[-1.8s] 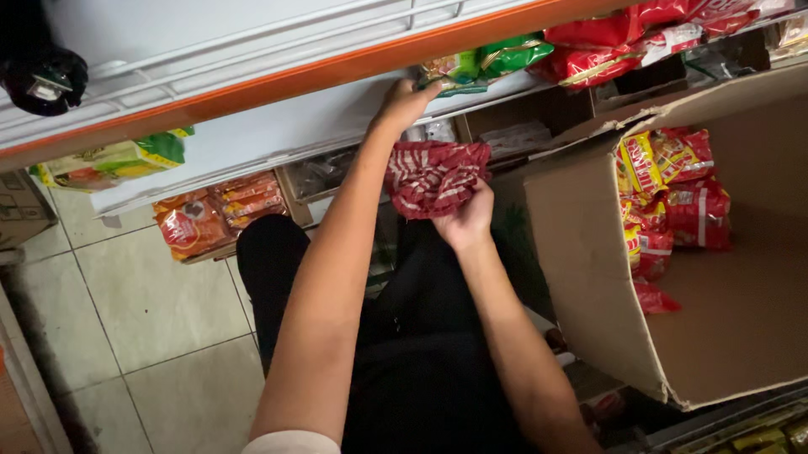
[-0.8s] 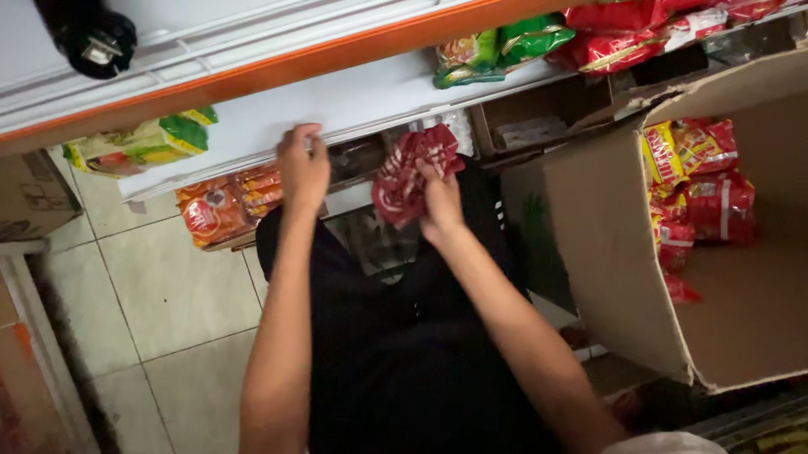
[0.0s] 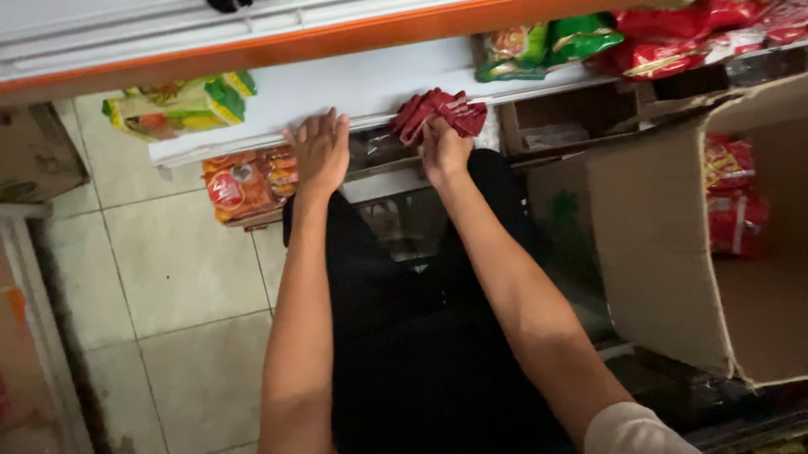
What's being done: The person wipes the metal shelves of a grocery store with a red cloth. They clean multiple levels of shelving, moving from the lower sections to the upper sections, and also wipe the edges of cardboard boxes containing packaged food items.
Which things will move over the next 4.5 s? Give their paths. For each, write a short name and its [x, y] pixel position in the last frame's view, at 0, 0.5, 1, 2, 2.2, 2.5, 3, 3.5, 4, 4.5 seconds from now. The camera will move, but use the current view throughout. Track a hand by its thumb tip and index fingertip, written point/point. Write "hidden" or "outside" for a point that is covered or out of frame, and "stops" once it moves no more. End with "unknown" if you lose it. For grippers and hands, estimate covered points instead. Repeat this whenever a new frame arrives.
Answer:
red striped cloth: [438, 115] [412, 121] [379, 127] [381, 130] [449, 119] [419, 120] [441, 120] [505, 113] [538, 111] [580, 94]
left hand: [342, 124]/[332, 111] [341, 121]/[335, 110] [346, 122]/[334, 111] [337, 108]/[334, 111] [341, 109]/[339, 112] [351, 122]/[335, 117] [418, 146]/[407, 88] [421, 161]/[412, 96] stops
right hand: [431, 118]/[442, 104] [415, 132]/[426, 107] [365, 136]/[376, 119] [385, 125]/[390, 113] [457, 100]/[459, 97] [438, 108]/[431, 102] [446, 118]/[448, 108] [509, 97]/[514, 88] [543, 93]/[548, 87] [575, 85]/[583, 88]

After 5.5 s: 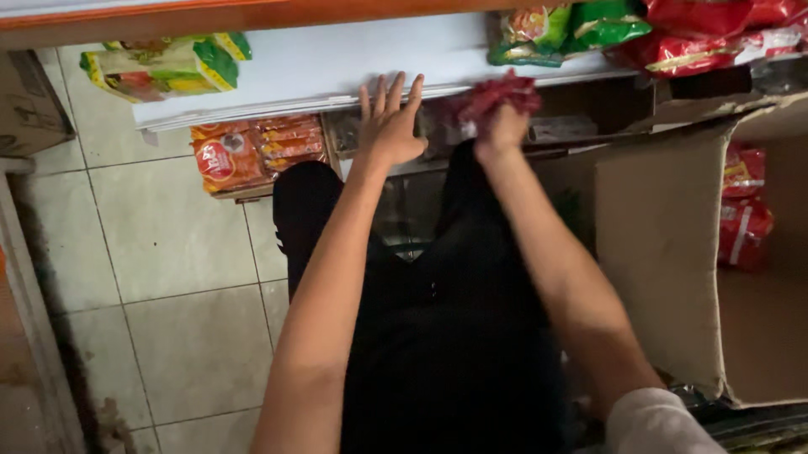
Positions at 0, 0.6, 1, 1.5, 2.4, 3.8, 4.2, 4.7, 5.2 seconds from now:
red striped cloth: [495, 101] [444, 115] [477, 113] [513, 95] [589, 83] [580, 83] [534, 92] [495, 82] [508, 85]
right hand: [504, 92]/[513, 78] [445, 100]/[447, 95] [487, 121]/[490, 107] [501, 95]/[539, 73] [592, 76]/[623, 67] [547, 92]/[554, 67] [494, 96]/[505, 60] [466, 93]/[480, 63] [495, 114]/[496, 73]

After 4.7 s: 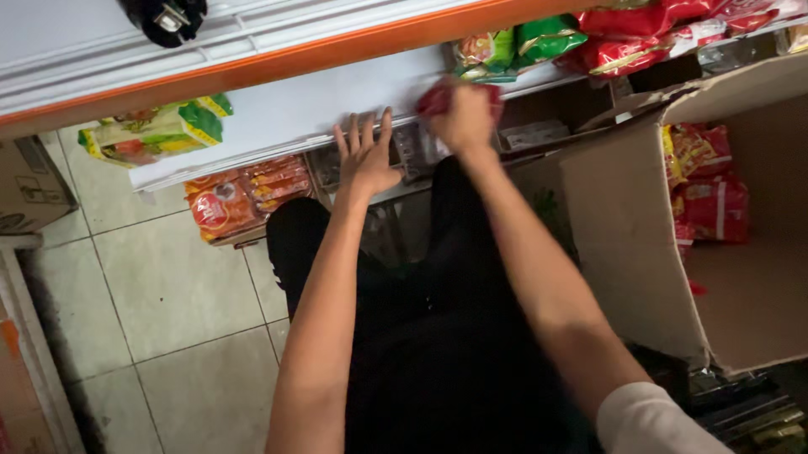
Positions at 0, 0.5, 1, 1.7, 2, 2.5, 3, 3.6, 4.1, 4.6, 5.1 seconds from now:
red striped cloth: [457, 103] [468, 105] [557, 85] [571, 88] [588, 93] [474, 117] [423, 125] [334, 147] [205, 199] [252, 187] [231, 217]
left hand: [403, 175]/[386, 109] [404, 173]/[388, 109] [405, 175]/[389, 109] [403, 173]/[389, 108] [403, 174]/[389, 108] [403, 176]/[387, 107] [400, 164]/[386, 105] [243, 205]/[224, 189] [166, 194]/[174, 186] [234, 167]/[234, 158] [213, 214]/[214, 184]
right hand: [433, 117]/[441, 89] [461, 132]/[456, 96] [529, 107]/[544, 66] [554, 86]/[577, 82] [581, 77]/[598, 79] [481, 101]/[506, 100] [432, 107]/[442, 94] [335, 140]/[347, 124] [208, 189]/[204, 185] [279, 181]/[276, 173] [242, 203]/[236, 184]

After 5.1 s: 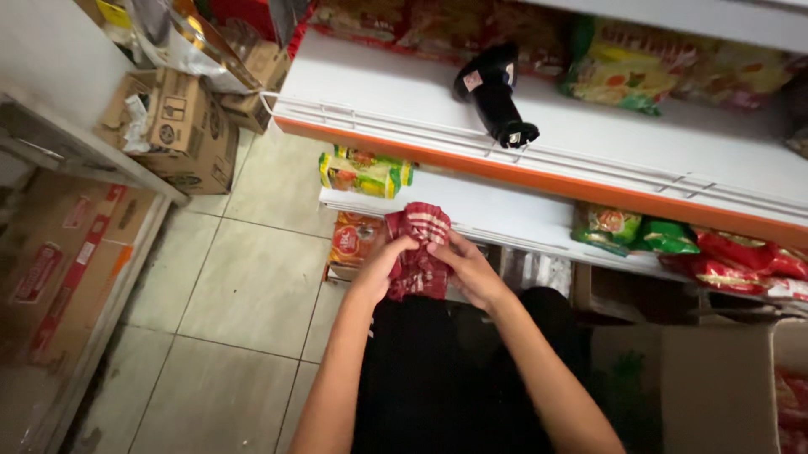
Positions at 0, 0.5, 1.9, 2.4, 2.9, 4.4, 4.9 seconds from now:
red striped cloth: [418, 248] [459, 237] outside outside outside outside outside
left hand: [416, 240]/[419, 223] [435, 232]/[435, 197] outside outside outside outside outside
right hand: [435, 243]/[427, 230] [511, 206]/[466, 202] [560, 10]/outside [372, 83]/[294, 52] [166, 10]/outside outside outside

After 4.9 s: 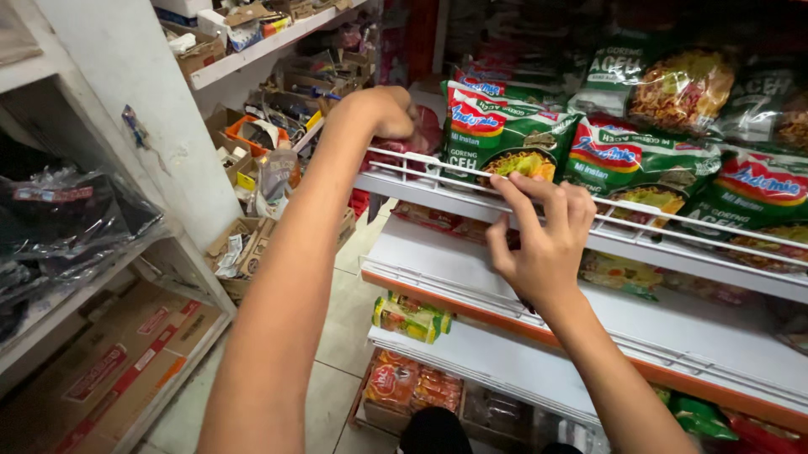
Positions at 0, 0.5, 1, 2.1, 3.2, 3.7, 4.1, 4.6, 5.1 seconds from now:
red striped cloth: [410, 136] [428, 125] [426, 123] [381, 136] outside outside outside outside outside
left hand: [419, 149]/[412, 128] [435, 121]/[426, 110] [437, 120]/[424, 106] [397, 144]/[398, 120] outside outside outside outside outside
right hand: [505, 217]/[501, 179] [503, 215]/[497, 180] [506, 217]/[499, 178] [506, 211]/[503, 171] outside outside outside outside outside

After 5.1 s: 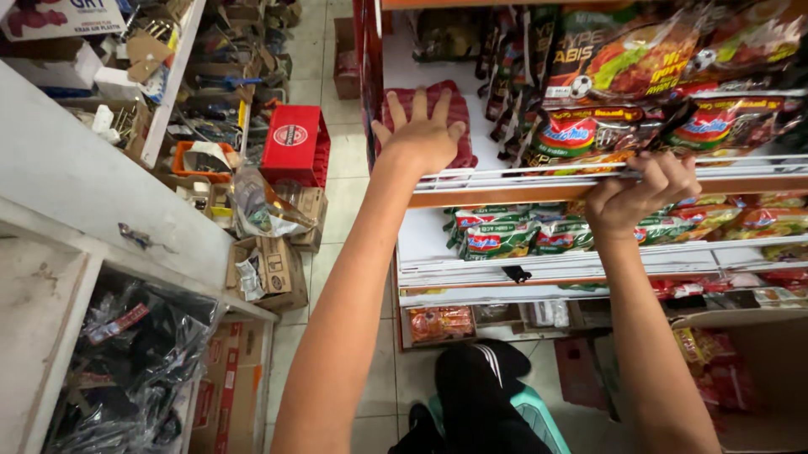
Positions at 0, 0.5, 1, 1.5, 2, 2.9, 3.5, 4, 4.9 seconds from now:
red striped cloth: [425, 125] [430, 130] [429, 125] [424, 111] [429, 115] [404, 100] [397, 104] [396, 94] [412, 232]
left hand: [458, 125]/[444, 89] [471, 136]/[452, 95] [462, 129]/[447, 91] [450, 156]/[453, 104] [452, 148]/[446, 97] [420, 110]/[394, 70] [401, 105]/[387, 72] [401, 95]/[384, 62] [426, 253]/[392, 220]
right hand: [618, 173]/[633, 167] [617, 182]/[633, 166] [630, 190]/[635, 180] [407, 123]/[418, 115] [428, 143]/[434, 152] [438, 152]/[443, 165] [435, 149]/[439, 165] [434, 150]/[438, 167] [443, 237]/[459, 193]

